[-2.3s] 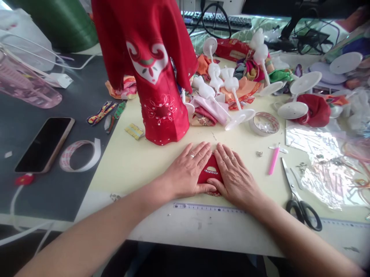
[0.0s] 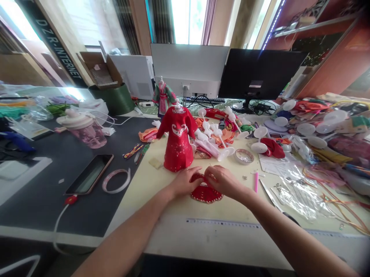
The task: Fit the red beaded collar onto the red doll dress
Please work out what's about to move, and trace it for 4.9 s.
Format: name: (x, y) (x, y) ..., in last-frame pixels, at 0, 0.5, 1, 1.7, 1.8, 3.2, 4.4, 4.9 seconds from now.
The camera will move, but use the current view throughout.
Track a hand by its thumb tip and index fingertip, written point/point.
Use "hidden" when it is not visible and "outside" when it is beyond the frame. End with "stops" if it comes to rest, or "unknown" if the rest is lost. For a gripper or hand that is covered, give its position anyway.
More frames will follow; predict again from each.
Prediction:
red beaded collar: (206, 190) (204, 190) (206, 178) (192, 147) (187, 132) (176, 116) stops
left hand: (203, 179)/(203, 169) (206, 178)/(202, 180) (202, 172)/(201, 166) (181, 140)/(180, 141) (175, 122)/(171, 124) (170, 100)/(163, 97) (166, 113)/(156, 101) (161, 112)/(158, 107)
right hand: (209, 176)/(207, 179) (211, 182)/(208, 174) (214, 170)/(214, 172) (203, 133)/(205, 135) (198, 115)/(201, 119) (184, 100)/(187, 103) (188, 106)/(194, 95) (191, 109)/(195, 102)

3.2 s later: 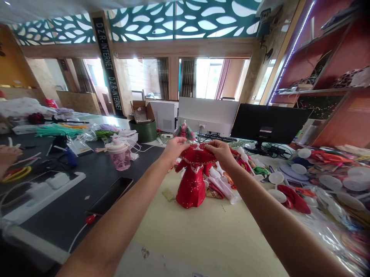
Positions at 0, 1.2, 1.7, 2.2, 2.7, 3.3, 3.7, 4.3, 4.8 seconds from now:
left hand: (193, 144)/(187, 139) (188, 153)/(181, 141) (185, 151)/(182, 146) (180, 153)/(182, 155) (182, 175)/(180, 177) (216, 219)/(215, 224) (225, 226)/(221, 225) (225, 228)/(222, 228) (226, 229)/(223, 231)
right hand: (204, 145)/(206, 147) (208, 150)/(212, 141) (209, 153)/(212, 146) (212, 157)/(212, 154) (215, 179)/(215, 175) (262, 245)/(257, 241) outside outside outside

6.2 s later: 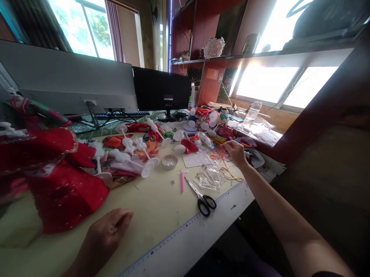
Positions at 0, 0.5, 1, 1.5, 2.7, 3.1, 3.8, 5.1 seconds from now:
orange cord with silver charm: (223, 154) (147, 199) (141, 196) (136, 199) (144, 197) (141, 197) (129, 198) (124, 210)
left hand: (131, 217)/(130, 219) (132, 194)/(139, 184) (140, 203)/(145, 203) (137, 203)/(139, 208) (133, 205)/(136, 201) (130, 208)/(131, 214) (107, 193)/(107, 202) (109, 193)/(113, 199)
right hand: (221, 143)/(221, 147) (155, 174)/(153, 178) (152, 178)/(153, 183) (153, 178)/(151, 185) (160, 173)/(161, 177) (160, 173)/(160, 177) (157, 180)/(160, 184) (136, 215)/(136, 217)

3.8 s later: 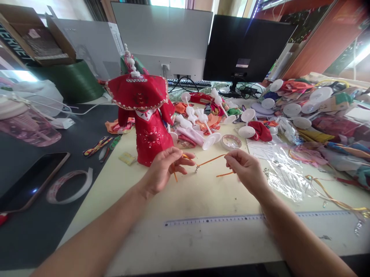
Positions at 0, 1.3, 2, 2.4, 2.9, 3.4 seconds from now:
orange cord with silver charm: (202, 164) (198, 173) (204, 171) (203, 170) (202, 171) (201, 184)
left hand: (184, 151)/(181, 158) (184, 151)/(185, 158) (203, 177)/(202, 181) (197, 165)/(196, 170) (191, 160)/(189, 164) (201, 163)/(198, 166)
right hand: (226, 157)/(227, 162) (202, 181)/(201, 183) (209, 174)/(209, 177) (209, 175)/(209, 177) (211, 175)/(209, 177) (204, 192)/(204, 193)

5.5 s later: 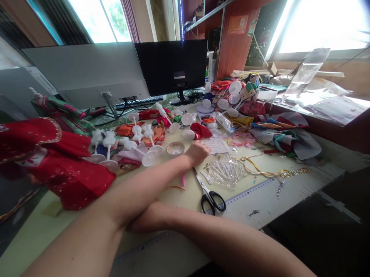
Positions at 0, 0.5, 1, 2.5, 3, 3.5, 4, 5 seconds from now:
orange cord with silver charm: hidden hidden hidden (128, 205) (129, 204) (128, 202) (120, 198) (105, 200)
left hand: (203, 151)/(205, 153) (205, 152)/(205, 153) (207, 144)/(206, 140) (121, 208)/(126, 209) (120, 205)/(130, 204) (119, 204)/(127, 206) (101, 204)/(106, 208) (100, 209)/(114, 204)

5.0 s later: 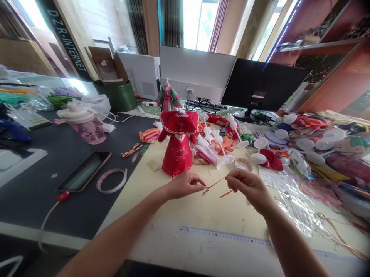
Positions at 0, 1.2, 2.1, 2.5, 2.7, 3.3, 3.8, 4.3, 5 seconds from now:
orange cord with silver charm: (213, 185) (213, 183) (191, 173) (179, 164) (176, 163) (175, 151) (175, 146) (181, 141) (188, 138)
left hand: (206, 188)/(205, 188) (209, 190)/(209, 189) (170, 171)/(173, 175) (161, 159)/(164, 158) (155, 151)/(158, 149) (161, 142)/(162, 138) (163, 136)/(168, 132) (166, 132)/(171, 129) (170, 128)/(173, 130)
right hand: (228, 178)/(228, 183) (227, 176)/(226, 179) (214, 172)/(211, 173) (203, 173)/(197, 171) (204, 171)/(195, 166) (206, 162)/(188, 156) (201, 155)/(188, 152) (204, 142)/(196, 135) (194, 136)/(189, 137)

